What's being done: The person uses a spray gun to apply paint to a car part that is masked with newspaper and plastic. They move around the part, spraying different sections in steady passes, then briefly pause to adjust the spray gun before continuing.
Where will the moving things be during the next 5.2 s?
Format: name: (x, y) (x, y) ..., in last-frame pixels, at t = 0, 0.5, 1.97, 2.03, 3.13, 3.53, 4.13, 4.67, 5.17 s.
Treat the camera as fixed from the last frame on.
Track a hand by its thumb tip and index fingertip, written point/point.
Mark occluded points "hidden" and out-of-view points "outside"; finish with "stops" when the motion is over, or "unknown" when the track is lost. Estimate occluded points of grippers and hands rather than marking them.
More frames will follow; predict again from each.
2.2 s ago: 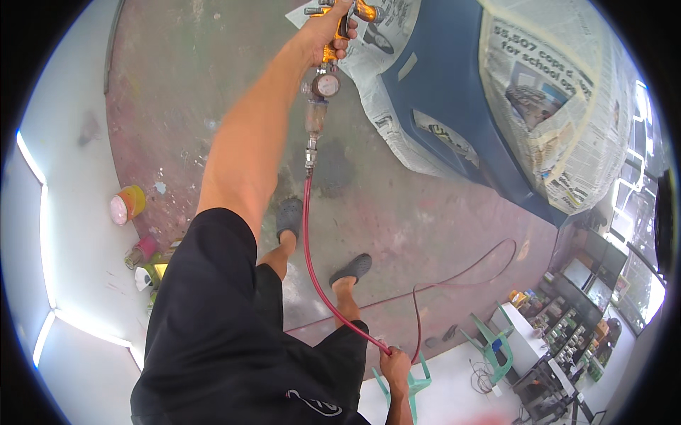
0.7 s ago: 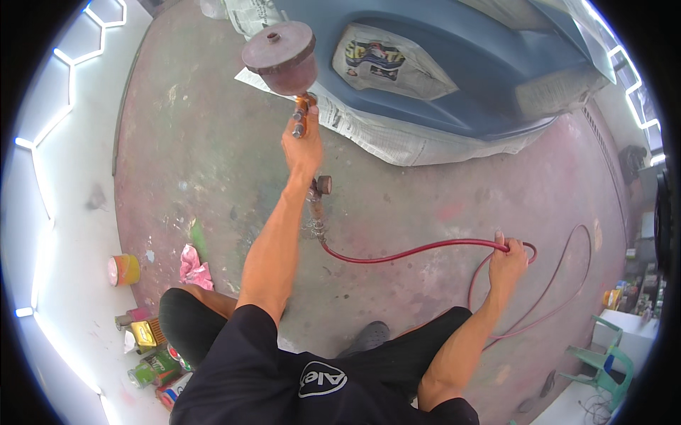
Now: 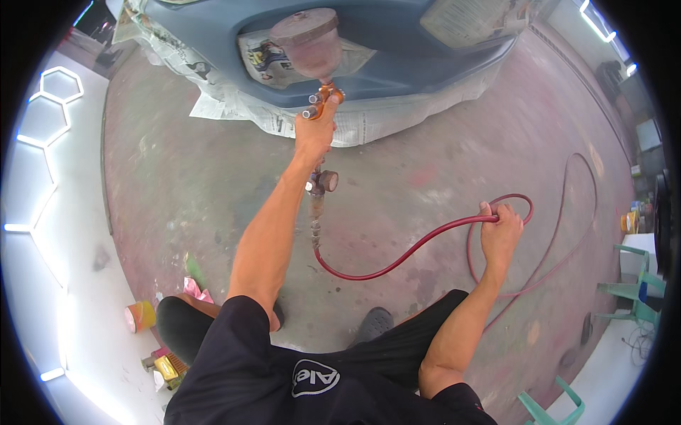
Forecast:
orange spray gun with paint cup: (323, 98) (397, 138) (267, 113) (255, 119) (184, 126) (160, 110) (170, 108) (127, 93) (154, 94)
round gray paint cup lid: (304, 24) (434, 85) (178, 114) (172, 120) (118, 122) hidden hidden hidden hidden
long red air hose: (410, 253) (422, 249) (424, 225) (418, 224) (355, 245) (330, 224) (347, 243) (318, 214) (323, 248)
left hand: (336, 99)/(336, 114) (401, 146)/(389, 150) (265, 116)/(284, 121) (260, 123)/(279, 127) (182, 121)/(201, 132) (161, 101)/(175, 111) (167, 99)/(187, 113) (132, 81)/(147, 90) (152, 87)/(171, 104)
right hand: (484, 206)/(491, 215) (479, 214)/(490, 221) (494, 202)/(501, 213) (490, 205)/(498, 217) (437, 208)/(449, 210) (421, 207)/(434, 210) (419, 209)/(431, 208) (406, 214)/(419, 213) (398, 223)/(410, 217)

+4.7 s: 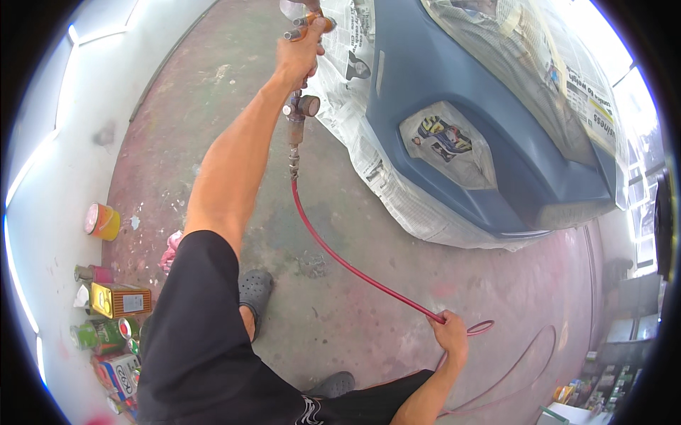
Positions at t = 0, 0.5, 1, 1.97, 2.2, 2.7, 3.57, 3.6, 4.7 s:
orange spray gun with paint cup: (306, 25) (365, 73) outside outside (440, 33) (557, 148) (236, 352) (227, 360) hidden
round gray paint cup lid: hidden hidden hidden outside outside (545, 46) (65, 182) (59, 193) hidden
long red air hose: (356, 272) (343, 303) (273, 292) (210, 402) outside outside outside outside hidden
left hand: (325, 22)/(322, 45) (376, 69)/(363, 99) outside/(331, 19) outside/(384, 11) (450, 29)/(425, 62) (570, 148)/(547, 173) (247, 313)/(256, 311) (240, 326)/(247, 319) unknown
right hand: (429, 318)/(437, 322) (421, 321)/(429, 321) (358, 347)/(367, 348) outside outside outside outside outside unknown

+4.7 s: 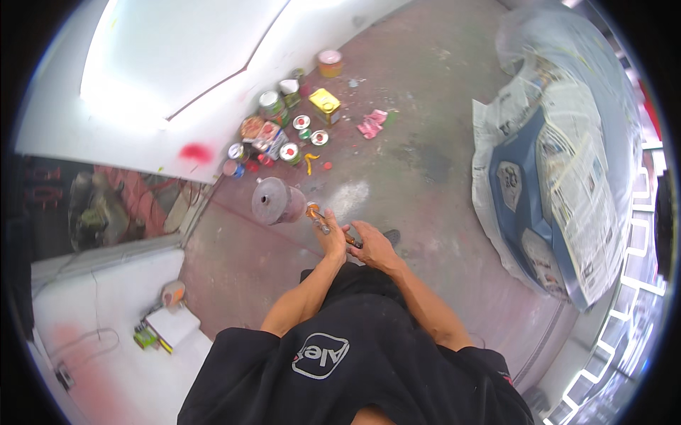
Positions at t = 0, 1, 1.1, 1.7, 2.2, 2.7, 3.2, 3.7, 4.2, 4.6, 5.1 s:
orange spray gun with paint cup: (317, 216) (272, 229) (278, 230) (238, 244) (180, 258) (172, 245) (157, 220) (160, 207) (166, 208) (164, 211) (148, 215)
round gray paint cup lid: (269, 200) (227, 244) (232, 232) (167, 252) (140, 260) (138, 246) (123, 241) (131, 219) (141, 207) (132, 206) (122, 202)
left hand: (326, 208)/(323, 213) (292, 223)/(285, 221) (303, 229)/(281, 224) (219, 262)/(186, 235) (181, 272)/(158, 241) (166, 248)/(141, 227) (116, 231)/(114, 232) (138, 211)/(114, 215) (162, 196)/(133, 196) (171, 223)/(141, 198) (161, 243)/(148, 207)
right hand: (351, 249)/(354, 223) (294, 242)/(279, 223) (295, 239)/(279, 221) (254, 252)/(239, 233) (185, 274)/(158, 236) (173, 257)/(152, 226) (163, 237)/(150, 191) (165, 230)/(153, 189) (168, 221)/(155, 191) (176, 235)/(149, 206) (166, 250)/(142, 214)

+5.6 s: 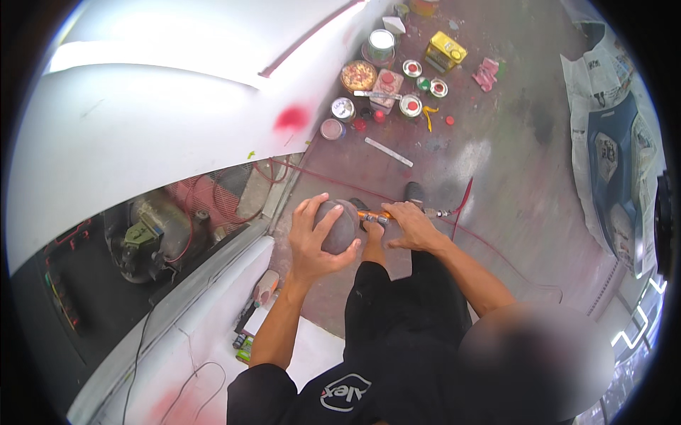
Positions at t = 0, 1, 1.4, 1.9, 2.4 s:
orange spray gun with paint cup: (367, 217) (345, 157) (347, 156) (340, 159) (340, 159)
round gray paint cup lid: (336, 226) (319, 142) stops
long red air hose: (466, 197) (437, 161) (436, 163) (355, 191) (355, 191)
left hand: (351, 241)/(340, 208) (341, 267)/(324, 263) (346, 267)/(330, 265) (354, 266)/(343, 264) (321, 263)/(313, 261)
right hand: (388, 239)/(383, 206) (355, 163)/(357, 160) (358, 161)/(360, 156) (367, 190)/(370, 189) (379, 223)/(380, 226)

